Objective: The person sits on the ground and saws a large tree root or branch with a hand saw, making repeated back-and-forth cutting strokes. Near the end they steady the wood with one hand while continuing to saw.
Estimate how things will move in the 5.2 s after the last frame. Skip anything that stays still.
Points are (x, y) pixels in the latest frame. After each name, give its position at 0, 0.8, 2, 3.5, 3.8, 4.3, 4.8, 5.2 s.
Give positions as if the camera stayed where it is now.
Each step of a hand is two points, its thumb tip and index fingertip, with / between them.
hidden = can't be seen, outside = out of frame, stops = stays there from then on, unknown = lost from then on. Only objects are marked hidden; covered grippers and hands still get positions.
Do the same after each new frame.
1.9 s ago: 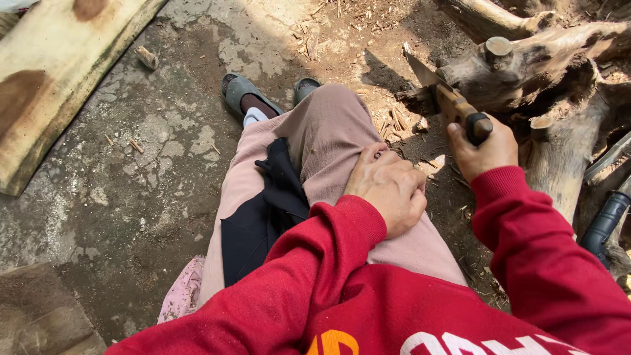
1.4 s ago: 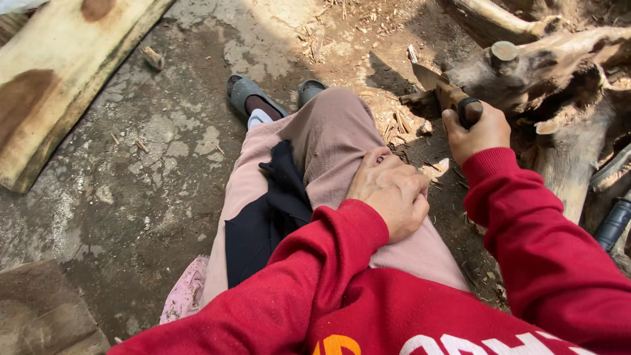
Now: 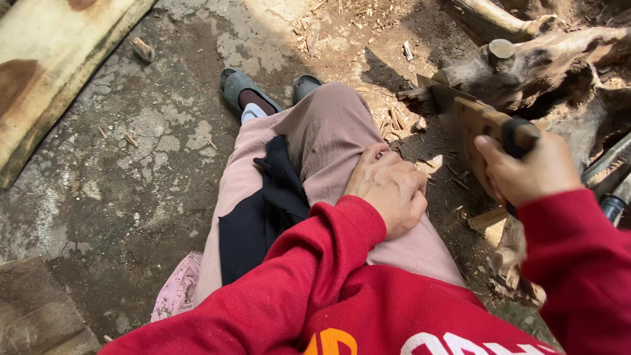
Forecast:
hand saw with wooden handle: (468, 120) (480, 126) (479, 136) (445, 92) (478, 124) (477, 155) (463, 134) (446, 100)
right hand: (478, 145)/(483, 155) (501, 154)/(505, 148) (512, 168)/(532, 168) (449, 93)/(457, 108) (503, 141)/(496, 141) (489, 189)/(499, 204) (472, 170)/(482, 182) (445, 122)/(459, 134)

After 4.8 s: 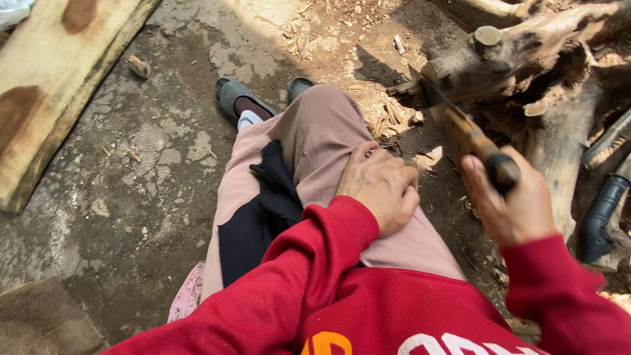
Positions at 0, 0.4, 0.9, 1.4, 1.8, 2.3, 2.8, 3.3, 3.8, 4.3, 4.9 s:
hand saw with wooden handle: (456, 125) (437, 92) (445, 101) (463, 116) (456, 102) (439, 80) (431, 78) (454, 96) (475, 112) (475, 139) (470, 138)
right hand: (467, 161)/(479, 171) (438, 114)/(453, 125) (455, 125)/(466, 125) (480, 139)/(482, 130) (467, 111)/(462, 103) (448, 82)/(458, 86) (435, 83)/(446, 98) (470, 105)/(476, 113) (501, 131)/(500, 129) (499, 181)/(504, 173) (494, 183)/(497, 162)

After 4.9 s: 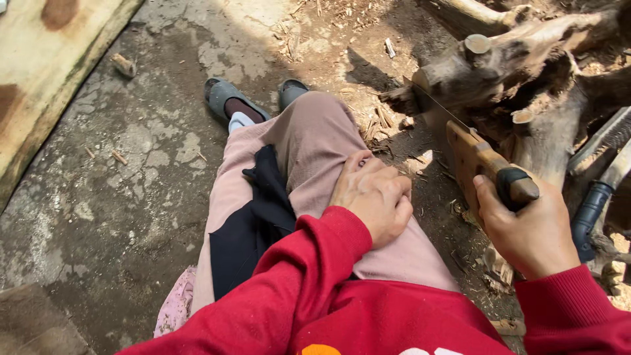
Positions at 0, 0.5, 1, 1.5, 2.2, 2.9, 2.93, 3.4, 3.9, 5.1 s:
hand saw with wooden handle: (460, 144) (462, 144) (439, 115) (424, 86) (438, 95) (457, 103) (460, 105) (449, 106) (427, 88) (432, 98)
left hand: (403, 201)/(400, 200) (407, 199)/(404, 198) (405, 196)/(403, 197) (405, 197)/(401, 195) (405, 194)/(403, 193) stops
right hand: (483, 190)/(487, 168) (474, 179)/(479, 160) (446, 150)/(459, 145) (422, 100)/(433, 101) (446, 85)/(458, 94) (488, 97)/(492, 116) (489, 100)/(492, 117) (472, 114)/(470, 114) (434, 73)/(448, 73) (432, 80)/(447, 72)

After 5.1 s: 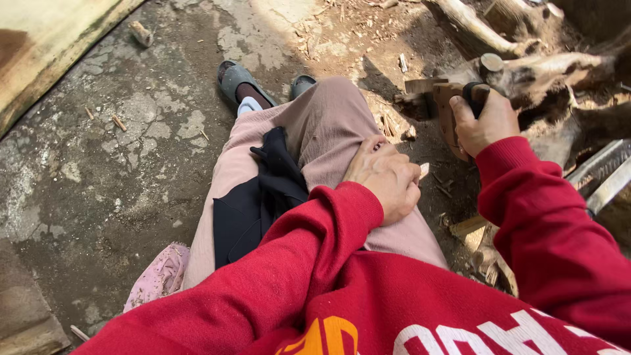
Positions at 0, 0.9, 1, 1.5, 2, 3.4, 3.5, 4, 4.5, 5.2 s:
hand saw with wooden handle: (444, 103) (461, 123) (447, 108) (460, 121) (466, 136) (444, 103) (440, 100) (439, 99) (449, 110) (446, 99)
right hand: (447, 84)/(461, 79) (481, 145)/(488, 134) (459, 113)/(465, 105) (481, 135)/(483, 139) (491, 156)/(495, 151) (455, 105)/(460, 101) (453, 102)/(461, 103) (449, 93)/(453, 98) (463, 114)/(469, 116) (459, 95)/(461, 101)

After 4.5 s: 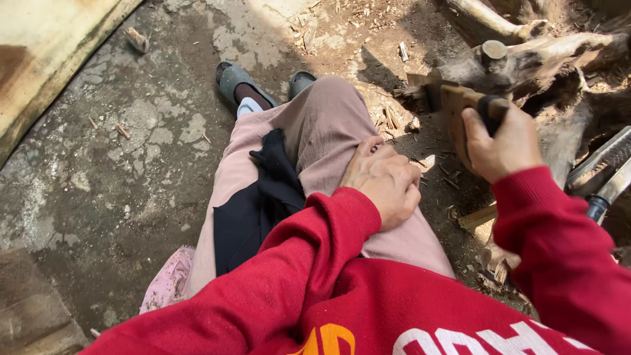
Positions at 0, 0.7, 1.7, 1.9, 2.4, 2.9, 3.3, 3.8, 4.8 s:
hand saw with wooden handle: (451, 103) (448, 91) (460, 115) (439, 87) (445, 97) (458, 117) (459, 122) (446, 107) (435, 89)
right hand: (466, 107)/(473, 108) (461, 87)/(464, 92) (481, 132)/(484, 143) (447, 82)/(458, 81) (459, 101)/(467, 97) (475, 129)/(487, 132) (481, 152)/(487, 140) (457, 128)/(471, 124) (443, 85)/(451, 82)

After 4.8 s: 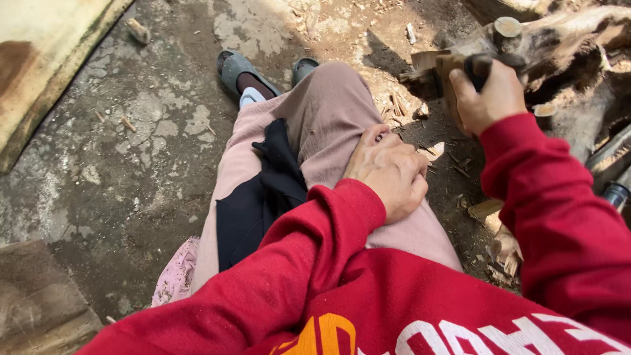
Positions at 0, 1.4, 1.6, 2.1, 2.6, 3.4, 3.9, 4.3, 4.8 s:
hand saw with wooden handle: (444, 74) (465, 90) (482, 97) (483, 105) (477, 104) (472, 99) (479, 114) (453, 84) (447, 81)
right hand: (452, 70)/(461, 66) (484, 100)/(484, 106) (504, 108)/(504, 119) (519, 116)/(522, 121) (503, 119)/(497, 118) (497, 110)/(494, 120) (509, 139)/(508, 134) (466, 90)/(472, 87) (460, 84)/(466, 79)

